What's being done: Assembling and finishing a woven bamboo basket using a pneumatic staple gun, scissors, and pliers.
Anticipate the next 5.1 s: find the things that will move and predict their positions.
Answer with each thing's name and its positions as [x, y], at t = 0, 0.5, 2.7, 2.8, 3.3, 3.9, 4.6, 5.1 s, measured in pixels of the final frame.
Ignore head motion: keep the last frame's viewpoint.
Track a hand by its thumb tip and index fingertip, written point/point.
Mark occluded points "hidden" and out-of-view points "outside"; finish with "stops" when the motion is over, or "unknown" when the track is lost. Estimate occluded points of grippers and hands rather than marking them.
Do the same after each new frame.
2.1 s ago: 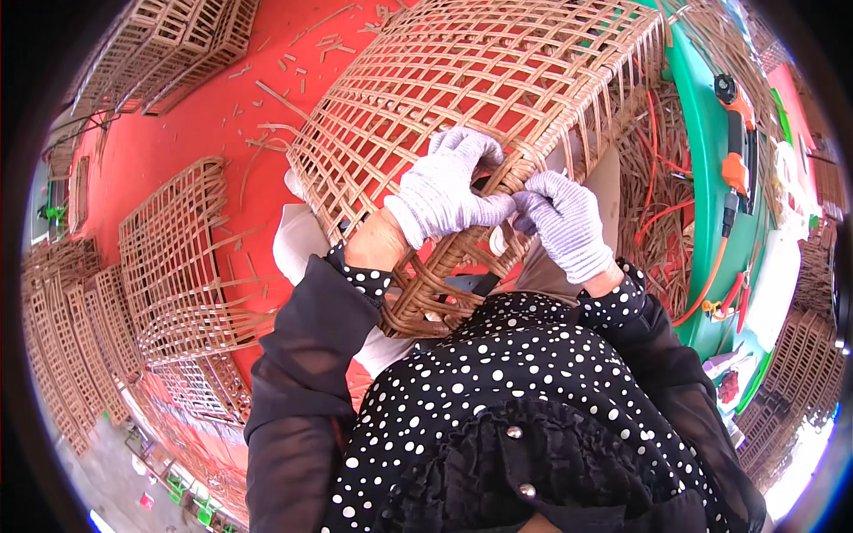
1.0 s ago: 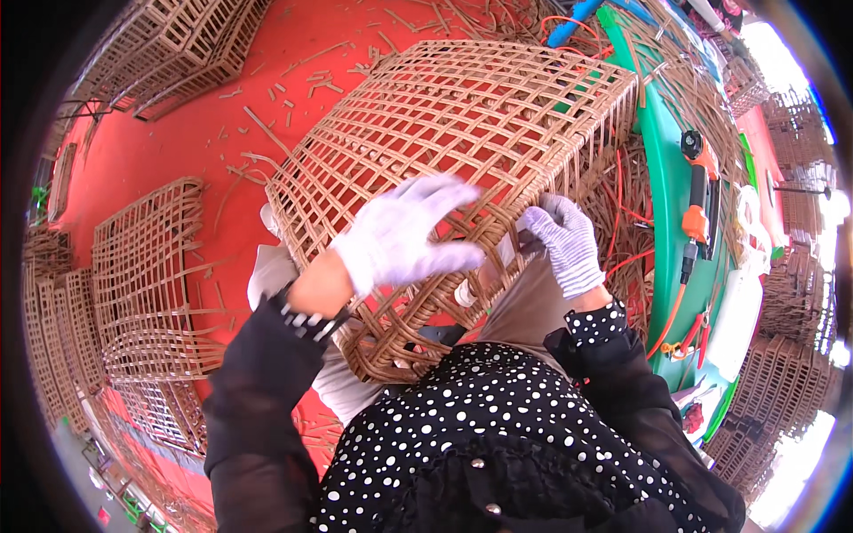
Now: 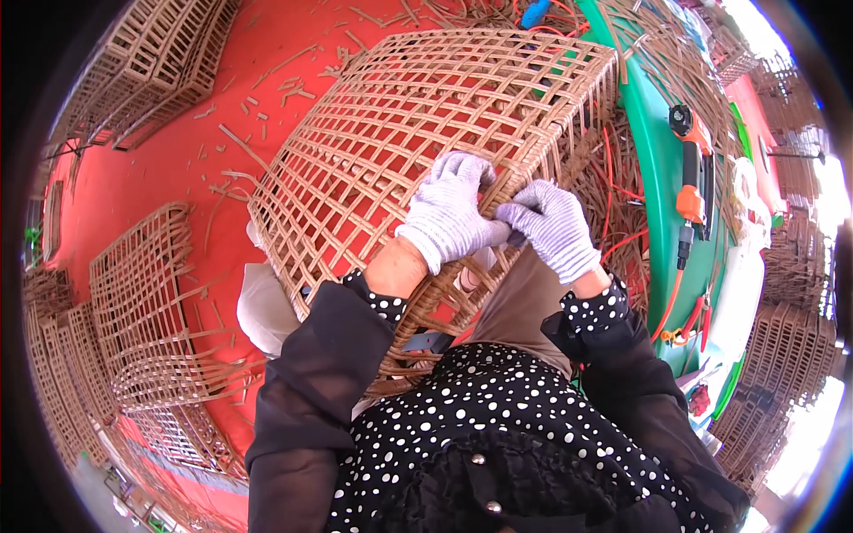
woven bamboo basket: [421, 171] [427, 168] [457, 153] [454, 153] [450, 157] [439, 157] [432, 161] [434, 144]
left hand: [500, 230]/[482, 176] [430, 206]/[418, 160] [522, 133]/[540, 102] [520, 131]/[542, 101] [521, 125]/[538, 105] [508, 151]/[515, 134] [518, 144]/[522, 130] [503, 192]/[506, 153]
right hand: [497, 212]/[512, 214] [531, 182]/[532, 175] [542, 154]/[571, 115] [542, 156]/[565, 116] [551, 146]/[566, 115] [533, 171]/[544, 160] [536, 166]/[544, 154] [555, 162]/[564, 145]

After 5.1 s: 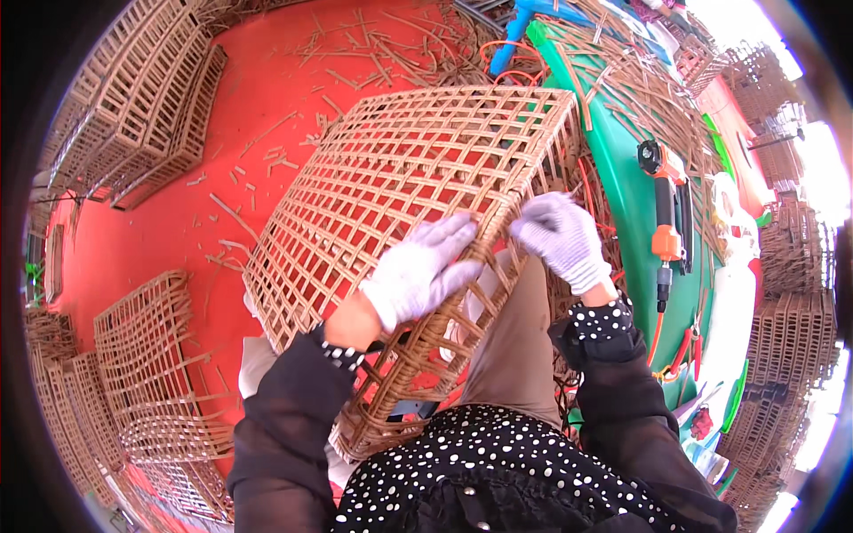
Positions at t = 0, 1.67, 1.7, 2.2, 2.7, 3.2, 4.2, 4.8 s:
woven bamboo basket: [400, 227] [373, 255] [367, 257] [367, 266] [368, 269] [365, 266] [390, 224] [404, 201]
left hand: [468, 269]/[469, 228] [276, 312]/[257, 312] [280, 313]/[255, 311] [416, 373]/[384, 349] [394, 334]/[381, 324] [404, 313]/[395, 306] [488, 233]/[453, 206] [516, 186]/[484, 154]
right hand: [520, 228]/[528, 208] [531, 120]/[548, 128] [529, 120]/[548, 127] [534, 188]/[520, 150] [486, 232]/[466, 209] [453, 237]/[447, 230] [503, 197]/[485, 172] [542, 148]/[525, 113]

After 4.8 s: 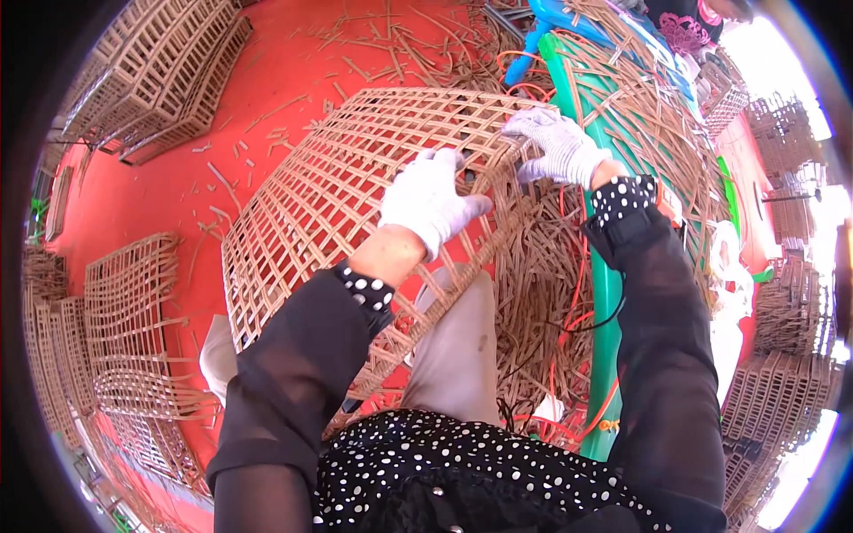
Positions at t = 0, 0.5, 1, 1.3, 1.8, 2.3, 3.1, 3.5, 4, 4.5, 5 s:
woven bamboo basket: [367, 207] [375, 193] [373, 197] [364, 215] [346, 234] [340, 234] [350, 219] [354, 214] [354, 208] [343, 216] [319, 257]
left hand: [479, 206]/[453, 169] [501, 167]/[499, 156] [503, 165]/[494, 145] [348, 203]/[354, 191] [342, 369]/[318, 336] [392, 274]/[387, 251] [432, 230]/[423, 223] [442, 219]/[430, 220] [447, 206]/[432, 209] [417, 293]/[404, 236] [357, 333]/[340, 306]
right hand: [521, 169]/[508, 130] [528, 157]/[518, 131] [546, 138]/[537, 112] [490, 178]/[477, 151] [487, 201]/[452, 189] [475, 196]/[447, 187] [483, 193]/[451, 180] [481, 192]/[450, 178] [471, 186]/[448, 169] [461, 217]/[448, 187] [412, 275]/[384, 256]

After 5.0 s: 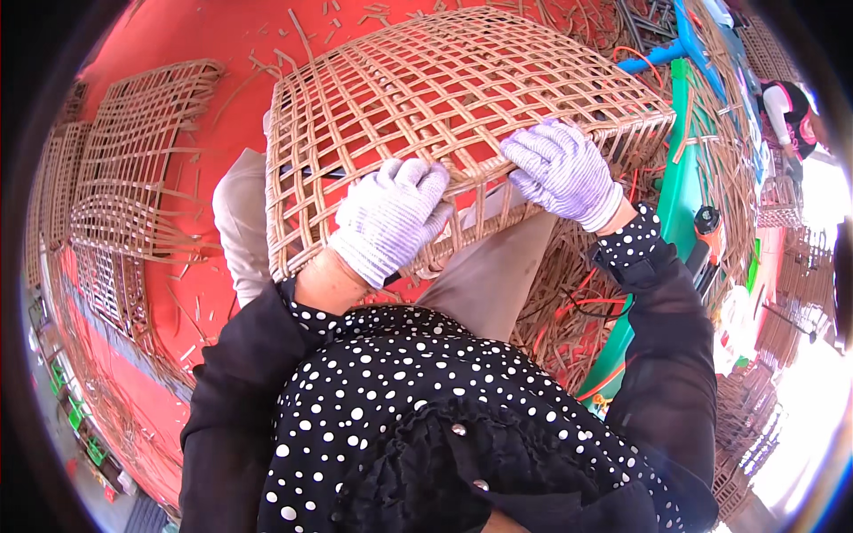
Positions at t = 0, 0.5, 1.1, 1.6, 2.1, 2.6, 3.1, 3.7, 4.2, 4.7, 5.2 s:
woven bamboo basket: [440, 113] [433, 109] [403, 129] [368, 142] [379, 126] [422, 114] [432, 107] [401, 128] [411, 70] [456, 25] [442, 13]
left hand: [443, 205]/[442, 169] [446, 184]/[438, 168] [389, 243]/[373, 193] [333, 276]/[312, 226] [363, 227]/[344, 188] [341, 210]/[339, 202] [284, 174]/[290, 166] [284, 120]/[293, 132] [308, 28]/[301, 43] [339, 54]/[330, 51] [303, 126]/[291, 111]
right hand: [516, 176]/[505, 145] [503, 160]/[499, 134] [455, 213]/[443, 176] [425, 222]/[415, 197] [461, 137]/[465, 133] [568, 97]/[571, 98] [577, 94]/[593, 102] [564, 99]/[568, 93] [442, 135]/[443, 122] outside unknown

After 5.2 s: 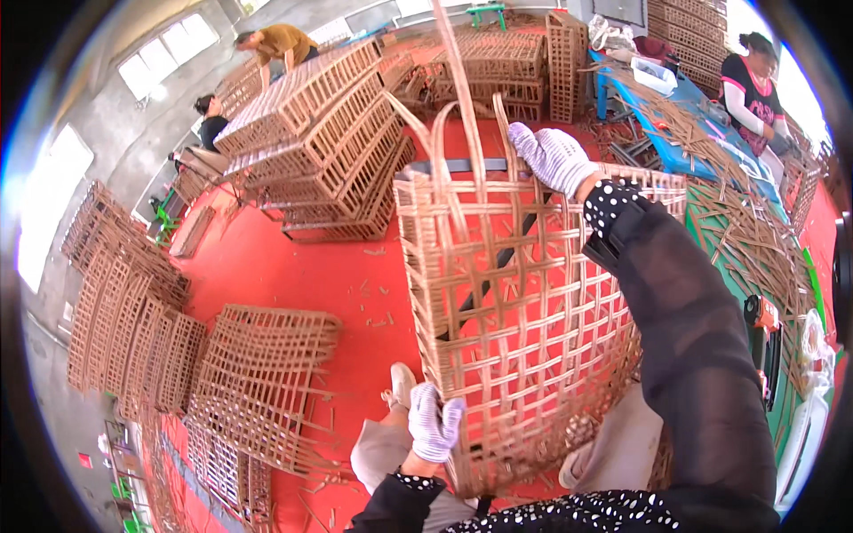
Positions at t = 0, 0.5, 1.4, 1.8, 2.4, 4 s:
woven bamboo basket: [526, 306] [510, 425] [522, 477] [533, 489] [528, 504] [534, 505]
left hand: [457, 396]/[443, 385] [381, 424]/[340, 412] [383, 495]/[393, 500] outside [470, 504]/[460, 492] [514, 515]/[480, 494]
right hand: [509, 128]/[535, 158] [439, 412]/[471, 381] [514, 475]/[515, 454] [516, 477]/[520, 453] outside/[478, 503] [417, 418]/[436, 461]

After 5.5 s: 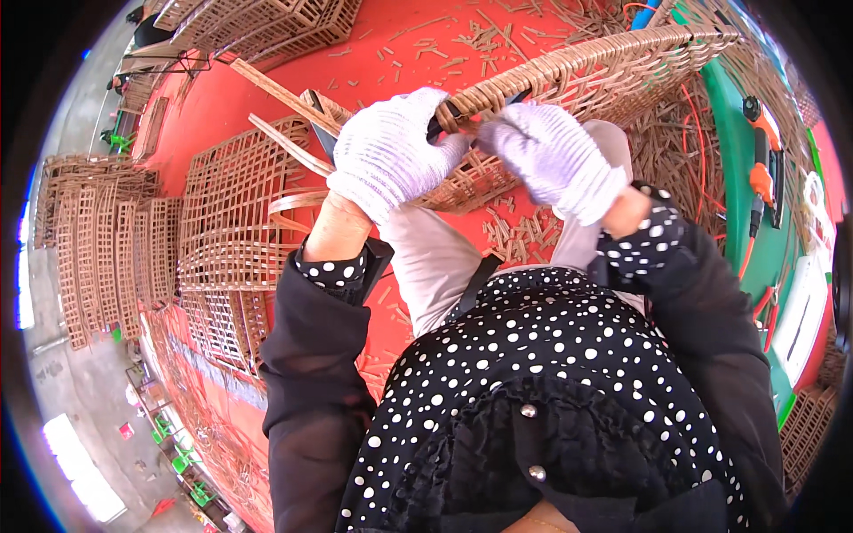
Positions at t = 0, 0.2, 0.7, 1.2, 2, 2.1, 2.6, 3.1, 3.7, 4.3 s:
woven bamboo basket: [526, 120] [518, 115] [519, 118] [513, 102] [579, 93] [546, 107] [517, 126] [533, 131] [529, 120] [530, 111]
orange and black pneumatic staple gun: [762, 149] [762, 149] [762, 149] [762, 149] [758, 140] [759, 141] [779, 141] [674, 188] [545, 175] [540, 143]
left hand: [458, 139]/[437, 99] [460, 141]/[433, 99] [474, 118]/[432, 93] [454, 100]/[440, 72] [403, 100]/[406, 107] [413, 146]/[428, 106] [453, 153]/[472, 103] [511, 105]/[505, 119] [530, 103]/[526, 113] [505, 123]/[515, 112]
right hand: [483, 145]/[491, 132] [524, 160]/[528, 185] [688, 4]/[660, 2] [788, 101]/[775, 81] [758, 203]/[772, 199] [744, 146]/[756, 134] [774, 149]/[771, 139] [732, 260]/[726, 229] [675, 262]/[680, 230] [671, 200]/[656, 163]

